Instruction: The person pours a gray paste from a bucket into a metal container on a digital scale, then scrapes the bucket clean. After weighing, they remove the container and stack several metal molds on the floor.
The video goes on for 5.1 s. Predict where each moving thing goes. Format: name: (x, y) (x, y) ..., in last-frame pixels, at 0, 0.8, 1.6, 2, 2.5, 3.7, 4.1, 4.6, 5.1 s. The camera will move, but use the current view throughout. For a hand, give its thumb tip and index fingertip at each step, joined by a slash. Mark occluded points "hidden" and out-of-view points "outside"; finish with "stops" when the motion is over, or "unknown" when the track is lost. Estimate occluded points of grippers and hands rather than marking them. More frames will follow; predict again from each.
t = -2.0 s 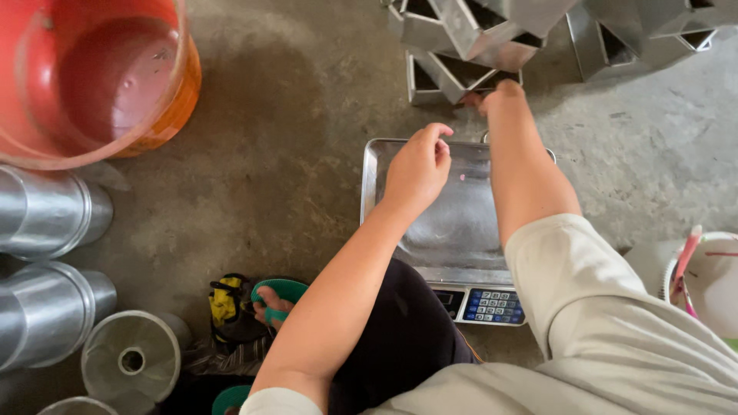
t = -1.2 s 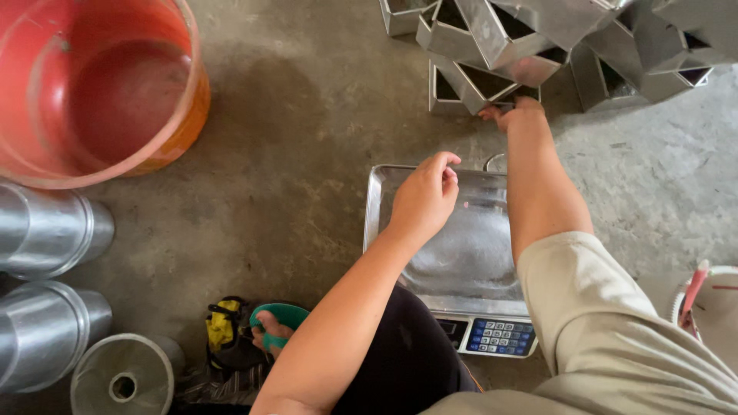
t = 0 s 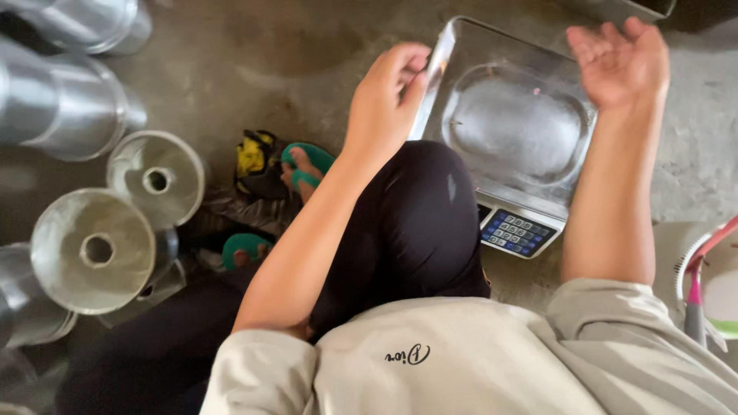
aluminum tube cake pan: (95, 250) (95, 250) (95, 250) (122, 209) (92, 227) (133, 239) (112, 289) (123, 314) (103, 324)
left hand: (425, 79)/(423, 54) (190, 248)/(173, 228) outside (91, 289)/(63, 278) (84, 250)/(90, 229) (53, 344)/(44, 318) (33, 414)/(5, 414) (42, 414)/(23, 408) (153, 301)/(110, 304)
right hand: (638, 23)/(604, 26) (247, 45)/(217, 58) (203, 167)/(215, 152) (205, 168)/(210, 166) (200, 163)/(199, 160) (178, 178)/(177, 149) (187, 281)/(134, 267) (195, 285)/(144, 316) (209, 250)/(216, 254)

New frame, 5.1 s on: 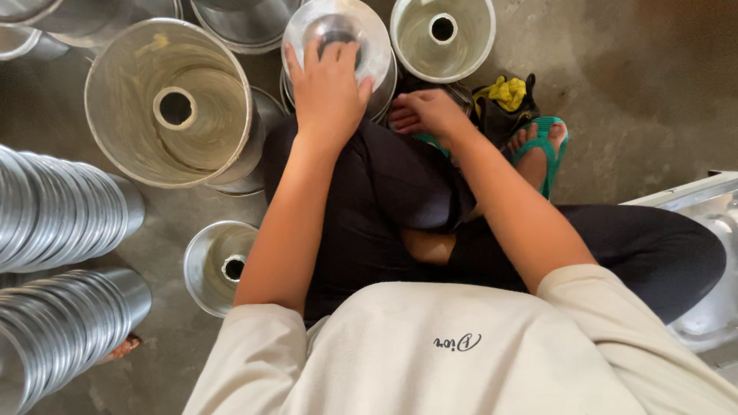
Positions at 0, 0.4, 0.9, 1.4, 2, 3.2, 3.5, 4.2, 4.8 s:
aluminum tube cake pan: (336, 48) (341, 39) (340, 27) (345, 36) (344, 40) (346, 47) (344, 48) (356, 67) (356, 67)
aluminum tube cake pan: (443, 30) (443, 30) (443, 30) (443, 30) (443, 30) (443, 30) (443, 30) (447, 47) (462, 44)
left hand: (367, 77)/(350, 42) (375, 84)/(358, 56) (372, 75)/(357, 28) (376, 78)/(353, 24) (374, 82)/(354, 15) (386, 92)/(376, 32) (406, 81)/(395, 26) (443, 82)/(447, 85) (448, 84)/(443, 83)
right hand: (403, 94)/(394, 103) (395, 94)/(388, 101) (401, 78)/(395, 74) (422, 69)/(409, 78) (413, 92)/(406, 91) (464, 87)/(456, 88) (481, 79)/(475, 79) (491, 76)/(483, 78) (639, 11)/(629, 14)

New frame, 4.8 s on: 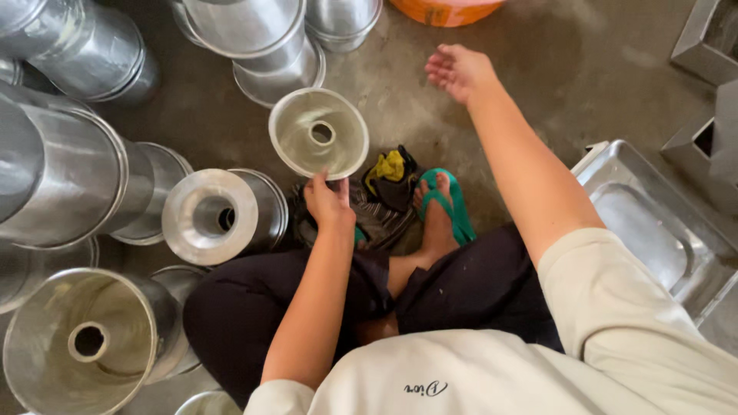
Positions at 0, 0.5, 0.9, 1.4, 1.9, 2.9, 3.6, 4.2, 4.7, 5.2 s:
red-orange plastic bucket: (447, 10) (440, 8) (496, 25) (543, 31) hidden hidden hidden hidden hidden hidden
aluminum tube cake pan: (319, 134) (375, 121) (376, 117) (365, 121) (378, 120) (331, 145) (328, 139) (328, 126) stops
tall stack of round aluminum pans: (344, 21) (344, 21) (344, 21) (344, 21) (344, 21) (344, 21) (339, 15) (370, 16) (416, 29) (482, 51)
left hand: (323, 172)/(319, 171) (359, 165)/(363, 161) (360, 162)/(364, 157) (356, 165)/(357, 161) (363, 162)/(365, 160) (331, 185)/(330, 182) (329, 181)/(329, 177) (365, 166)/(371, 165) (359, 88)/(348, 72) (411, 102)/(403, 88)
right hand: (445, 51)/(440, 54) outside/(465, 0) (550, 28)/(539, 28) (590, 107)/(582, 98) outside (373, 38)/(370, 47) (364, 29)/(360, 36) (400, 55)/(395, 61) (435, 89)/(428, 90) (488, 102)/(480, 105)

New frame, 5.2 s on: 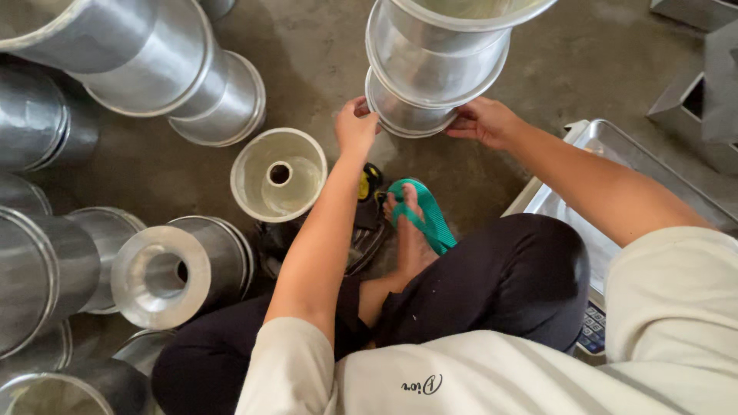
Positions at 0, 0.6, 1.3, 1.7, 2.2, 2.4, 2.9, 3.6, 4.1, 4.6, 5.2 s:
tall stack of round aluminum pans: (438, 52) (525, 51) (522, 52) (531, 53) (551, 37) stops
tall stack of round aluminum pans: (156, 67) (156, 67) (156, 67) (156, 67) (156, 67) (156, 67) (156, 67) (191, 55) (285, 40) (383, 31) (431, 19)
left hand: (375, 113)/(366, 97) (441, 106)/(428, 96) (452, 102)/(447, 90) (460, 102)/(450, 91) (386, 124)/(385, 107) (274, 111)/(266, 97) (178, 114)/(181, 108) (220, 110)/(215, 101) (280, 97)/(281, 87) (343, 74)/(345, 63) (377, 58)/(374, 51)
right hand: (459, 100)/(451, 103) (514, 92)/(509, 96) (527, 81)/(520, 84) (534, 101)/(532, 99) (453, 139)/(459, 141) (364, 105)/(365, 105) (284, 71)/(283, 70) (288, 78)/(288, 75) (360, 72)/(357, 73) (426, 71)/(423, 76) (450, 78)/(446, 80)

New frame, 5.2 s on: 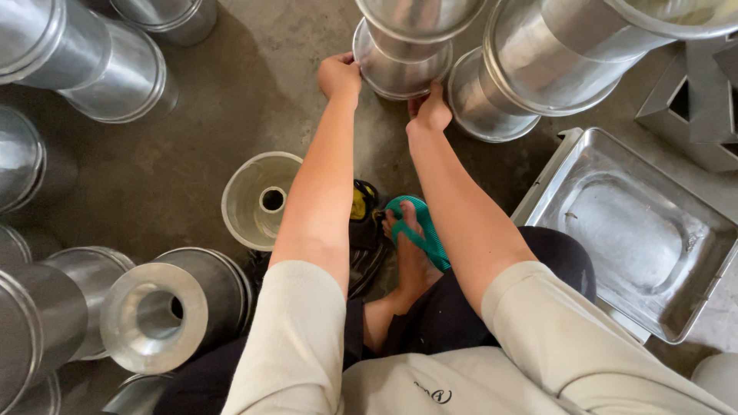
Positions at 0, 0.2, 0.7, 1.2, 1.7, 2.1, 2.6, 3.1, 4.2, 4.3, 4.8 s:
aluminum tube cake pan: (270, 201) (270, 201) (270, 201) (270, 201) (245, 188) (132, 245) (14, 385) (72, 335) outside outside outside
tall stack of round aluminum pans: (412, 32) (418, 32) (400, 45) stops
left hand: (356, 62)/(354, 53) (363, 60)/(361, 52) (360, 63)/(351, 51) (211, 163)/(207, 156) (208, 178)/(202, 164) (128, 277)/(106, 258) (68, 319)/(111, 267) (110, 306)/(145, 258) outside/(109, 359) outside/(70, 404) outside
right hand: (437, 82)/(433, 83) (437, 83)/(434, 85) (436, 79)/(425, 82) (314, 139)/(314, 143) (304, 149)/(304, 146) (250, 158)/(248, 153) (188, 224)/(188, 220) (223, 182)/(206, 189) (157, 264)/(114, 280) (111, 317)/(70, 319) outside

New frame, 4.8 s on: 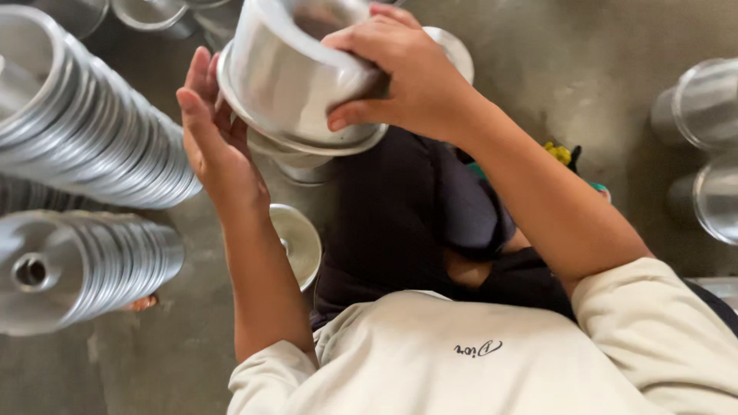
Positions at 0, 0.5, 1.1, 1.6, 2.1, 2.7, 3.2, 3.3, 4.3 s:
aluminum tube cake pan: (306, 75) (283, 86) (282, 86) (276, 81) (277, 83) (280, 80) (282, 75) (283, 74) (247, 100)
left hand: (185, 99)/(201, 57) (245, 129)/(224, 103) (256, 132)/(231, 102) (254, 133)/(229, 103) (255, 133)/(228, 103) (254, 132)/(231, 102) (254, 126)/(231, 93) (255, 124)/(232, 90) (525, 162)/(528, 129)
right hand: (338, 126)/(330, 51) (312, 145)/(280, 94) (315, 142)/(280, 91) (313, 138)/(274, 90) (312, 140)/(276, 88) (306, 137)/(276, 78) (299, 136)/(279, 74) (297, 132)/(280, 72) (373, 201)/(364, 172)

